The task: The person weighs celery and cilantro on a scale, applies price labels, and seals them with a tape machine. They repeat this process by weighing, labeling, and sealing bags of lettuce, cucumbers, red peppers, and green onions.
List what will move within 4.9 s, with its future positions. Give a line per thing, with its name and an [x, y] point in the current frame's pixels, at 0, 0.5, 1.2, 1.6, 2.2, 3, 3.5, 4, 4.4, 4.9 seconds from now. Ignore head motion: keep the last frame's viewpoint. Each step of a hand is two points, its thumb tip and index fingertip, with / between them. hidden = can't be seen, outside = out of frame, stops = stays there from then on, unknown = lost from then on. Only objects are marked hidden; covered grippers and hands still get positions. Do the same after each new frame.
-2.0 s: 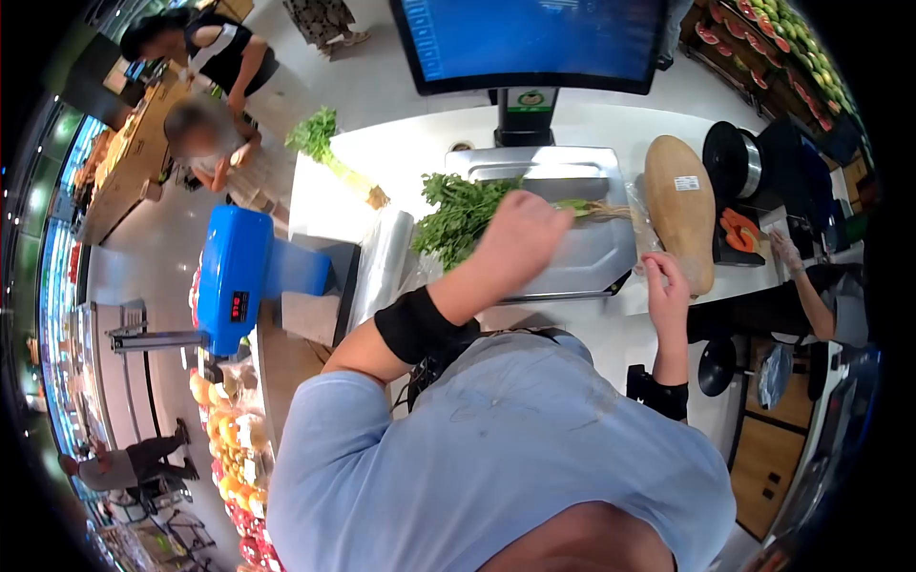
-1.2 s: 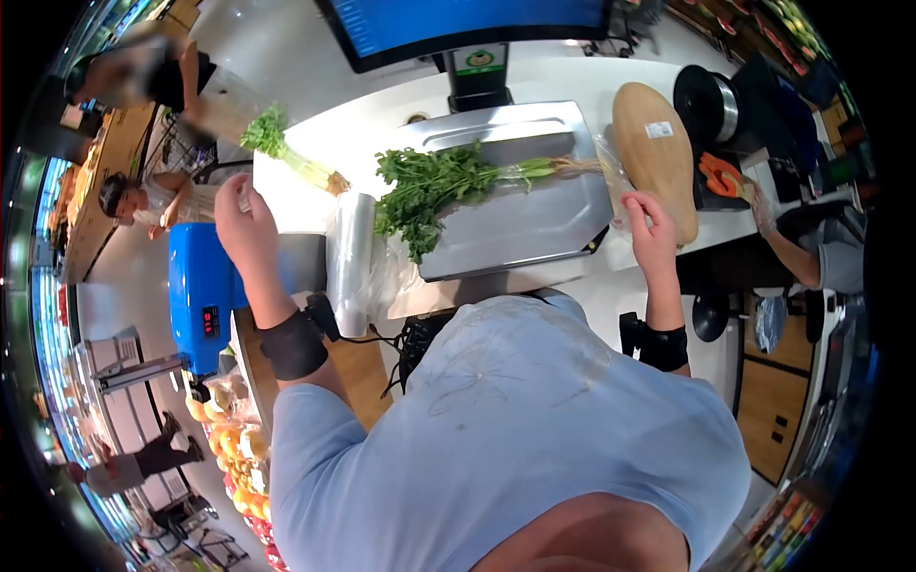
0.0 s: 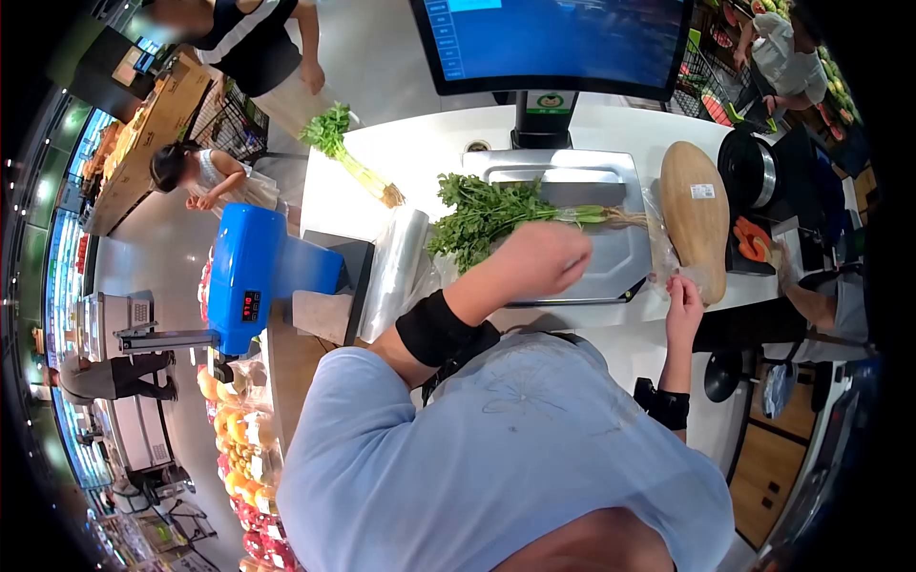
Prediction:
bunch of cilantro: [515, 210] [515, 210] [517, 194] [392, 164] [396, 245] [418, 262] [372, 285] [376, 305] [372, 317] [359, 294]
bunch of celery: [348, 160] [348, 160] [348, 160] [348, 160] [348, 160] [348, 160] [348, 160] [348, 160] [348, 153] [359, 125]
white price label: hidden hidden hidden [634, 307] [383, 237] [377, 266] [327, 273] [342, 283] [342, 297] [329, 279]
left hand: [577, 250]/[576, 246] [545, 190]/[544, 181] [560, 205]/[556, 189] [416, 127]/[426, 128] [317, 236]/[379, 208] [368, 275]/[370, 249] [321, 274]/[329, 258] [324, 278]/[343, 268] [323, 293]/[346, 285] [307, 273]/[334, 260]
right hand: [677, 277]/[672, 274] [656, 314]/[659, 307] [635, 297]/[638, 292] [650, 300]/[648, 301] [413, 234]/[405, 228] [379, 242]/[393, 206] [355, 153]/[372, 153] [360, 186]/[369, 173] [351, 172]/[367, 170] [369, 185]/[374, 159]

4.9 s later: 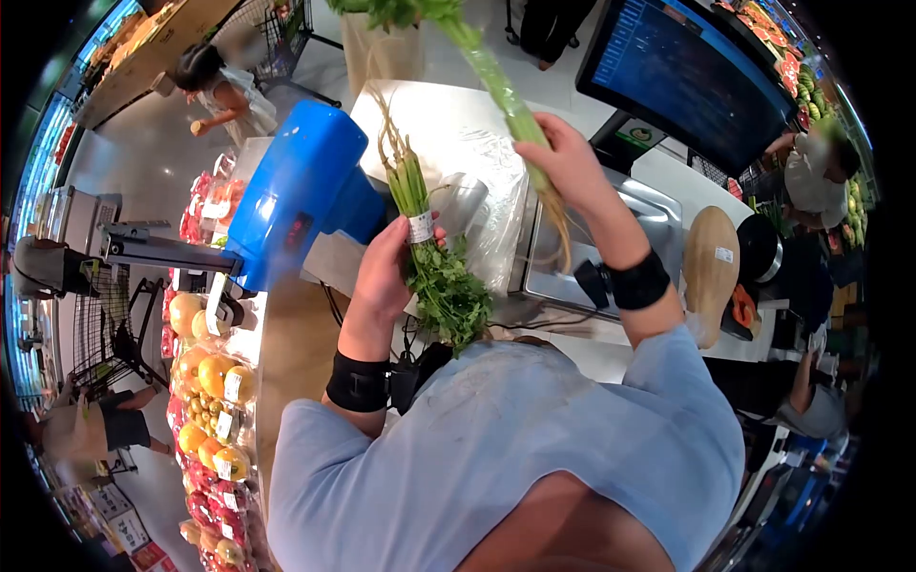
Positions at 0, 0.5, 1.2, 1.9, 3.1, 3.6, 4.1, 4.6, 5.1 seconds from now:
bunch of cilantro: [428, 253] [485, 131] [479, 182] [475, 180] [554, 183] [554, 183] [554, 183] hidden hidden
bunch of celery: [494, 79] [707, 251] [631, 223] [625, 221] [625, 221] [636, 220] [659, 225] [725, 235] [734, 251]
white price label: [421, 227] [458, 192] [489, 164] hidden hidden hidden hidden hidden hidden
white price label: hidden hidden hidden hidden hidden hidden [669, 338] [713, 268] [712, 271]
left hand: [398, 213]/[430, 208] [499, 93]/[497, 113] [497, 174]/[487, 155] [496, 172]/[482, 152] [631, 241]/[622, 220] [620, 245]/[610, 223] [647, 248]/[641, 222] [712, 251]/[713, 252] [707, 257]/[710, 239]
right hand: [516, 144]/[517, 120] [642, 254]/[649, 242] [593, 241]/[594, 261] [663, 103]/[675, 88] [660, 337]/[671, 329] [657, 325]/[660, 323] [677, 344]/[676, 344] [725, 281]/[722, 278] [720, 275]/[722, 280]

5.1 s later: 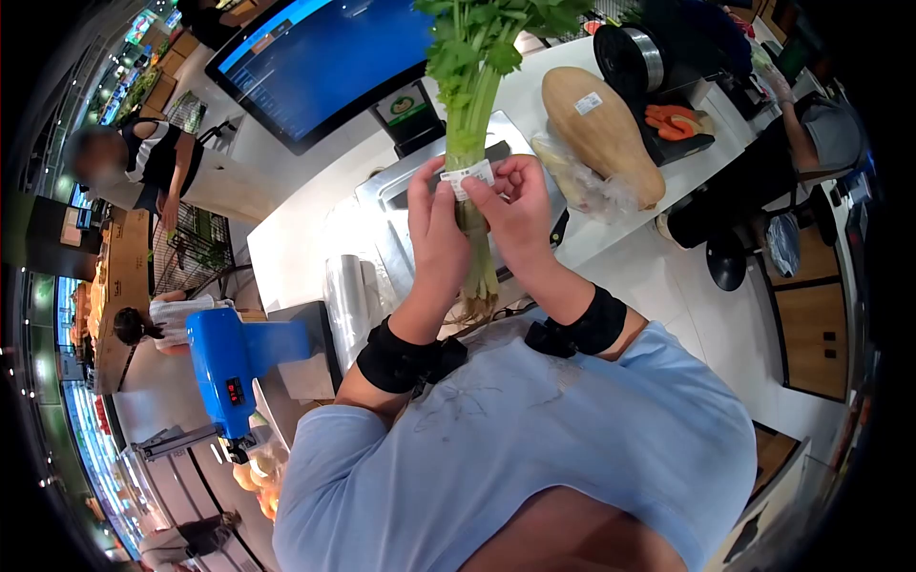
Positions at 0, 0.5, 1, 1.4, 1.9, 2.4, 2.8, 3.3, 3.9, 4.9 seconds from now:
bunch of celery: [467, 136] [442, 144] [160, 231] [245, 205] [176, 195] [117, 267] [117, 267] hidden hidden hidden
white price label: [467, 179] [442, 199] [213, 264] [255, 220] [189, 198] hidden hidden hidden hidden hidden
left hand: [439, 178]/[439, 155] [405, 185]/[453, 190] [218, 253]/[229, 241] [266, 213]/[269, 221] [241, 221]/[232, 227] [475, 310]/[467, 265] [445, 304]/[436, 287] [540, 330]/[553, 305] [624, 311]/[635, 282] [595, 264]/[588, 242]
right hand: [473, 174]/[495, 169] [455, 183]/[447, 179] [408, 205]/[404, 211] [457, 202]/[451, 211] [482, 205]/[478, 217] [431, 343]/[440, 322] [472, 334]/[448, 301] [525, 377]/[518, 346] [564, 359]/[549, 335] [570, 333]/[541, 324]

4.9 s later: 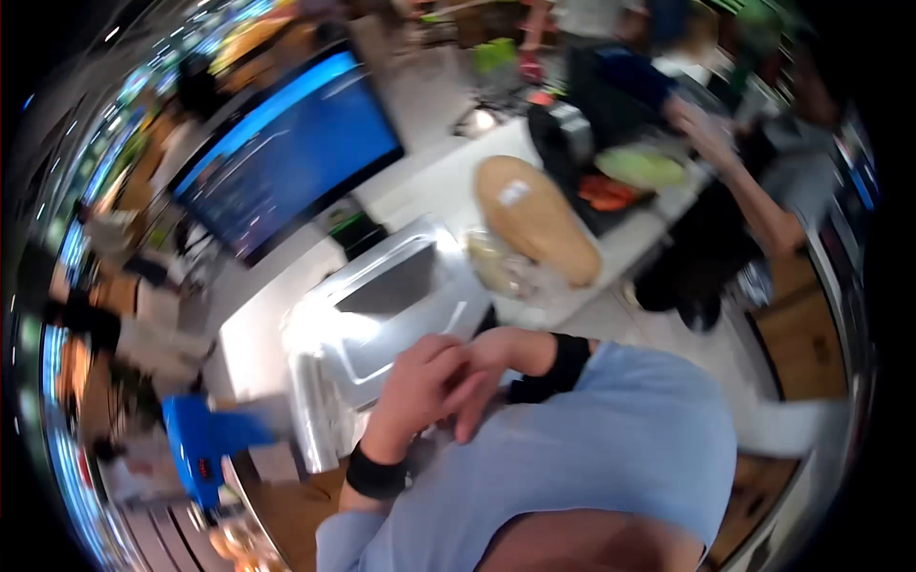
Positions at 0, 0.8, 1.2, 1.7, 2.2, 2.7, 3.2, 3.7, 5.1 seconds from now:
left hand: [478, 372]/[467, 354] [478, 375]/[471, 353] [481, 364]/[470, 346] [463, 355]/[453, 338] [452, 352]/[448, 337] [430, 346]/[422, 344] [396, 370]/[395, 355] [375, 377]/[381, 371] [383, 371]/[392, 381]
right hand: [471, 431]/[448, 423] [457, 429]/[429, 418] [452, 428]/[430, 422] [446, 402]/[439, 397] [439, 400]/[432, 393] [433, 396]/[433, 392] [398, 379]/[404, 381] [398, 384]/[362, 380] [421, 374]/[382, 368]

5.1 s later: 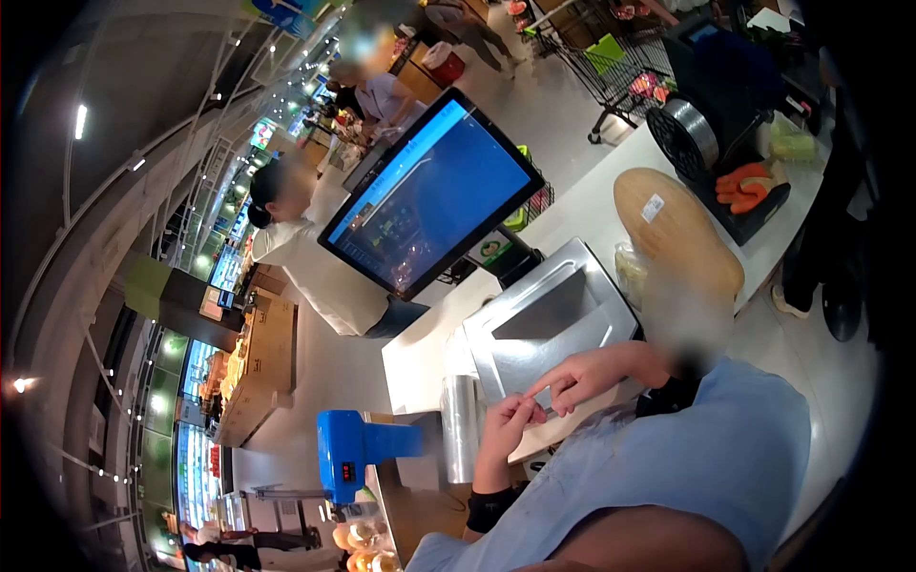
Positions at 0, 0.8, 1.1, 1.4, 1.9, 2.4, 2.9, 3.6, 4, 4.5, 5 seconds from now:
clear bag of lettuce: hidden hidden hidden hidden [355, 323] [391, 371] [379, 399] [514, 331] [537, 348] stops
left hand: [529, 397]/[538, 406] [481, 399]/[483, 377] [457, 402]/[458, 391] [433, 401]/[429, 398] [388, 376]/[370, 384] [378, 363]/[372, 367] [337, 404]/[349, 396] [437, 350]/[446, 341] [460, 385]/[453, 356] [397, 354]/[400, 350] [390, 281]/[375, 273]
right hand: [562, 402]/[527, 395] [545, 386]/[543, 391] [534, 362]/[545, 379] [523, 380]/[528, 391] [475, 395]/[479, 403] [443, 392]/[445, 392] [448, 368]/[460, 363] [559, 312]/[556, 288] [588, 291]/[589, 274] [642, 338]/[652, 362] [681, 325]/[676, 356]

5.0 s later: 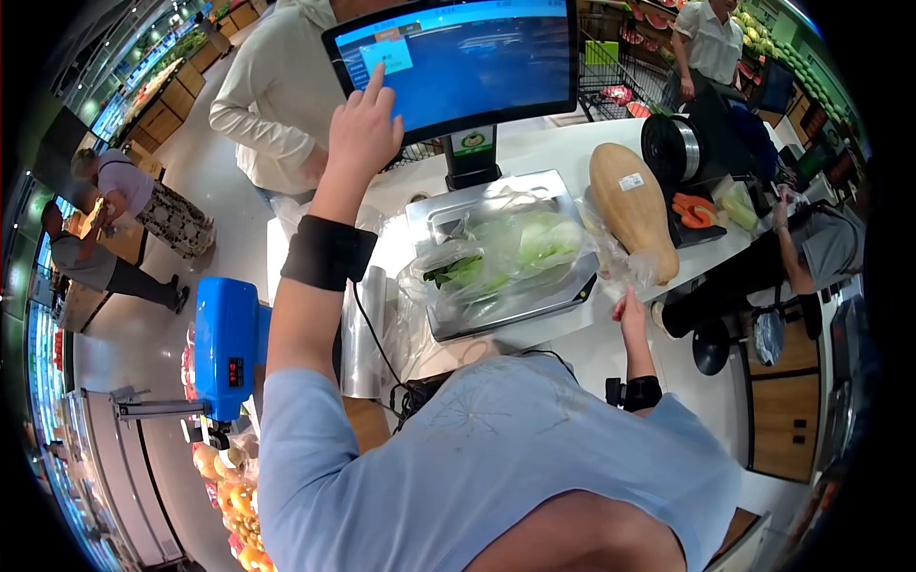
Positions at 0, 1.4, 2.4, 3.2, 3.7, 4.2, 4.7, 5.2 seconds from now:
clear bag of lettuce: [504, 257] [504, 257] [505, 249] [507, 248] [438, 271] [377, 337] [284, 374] [312, 441]
left hand: [398, 115]/[387, 98] [456, 315]/[390, 258] [443, 280]/[429, 267] [461, 244]/[463, 242] [465, 161]/[433, 175] [370, 230]/[332, 221] [221, 402]/[228, 399] [262, 417]/[241, 421]
right hand: [631, 284]/[617, 309] [591, 294]/[594, 285] [560, 226]/[570, 212] [548, 198]/[563, 160] [443, 202]/[413, 209] [331, 295]/[318, 309] [246, 306]/[232, 344] [280, 453]/[278, 436]

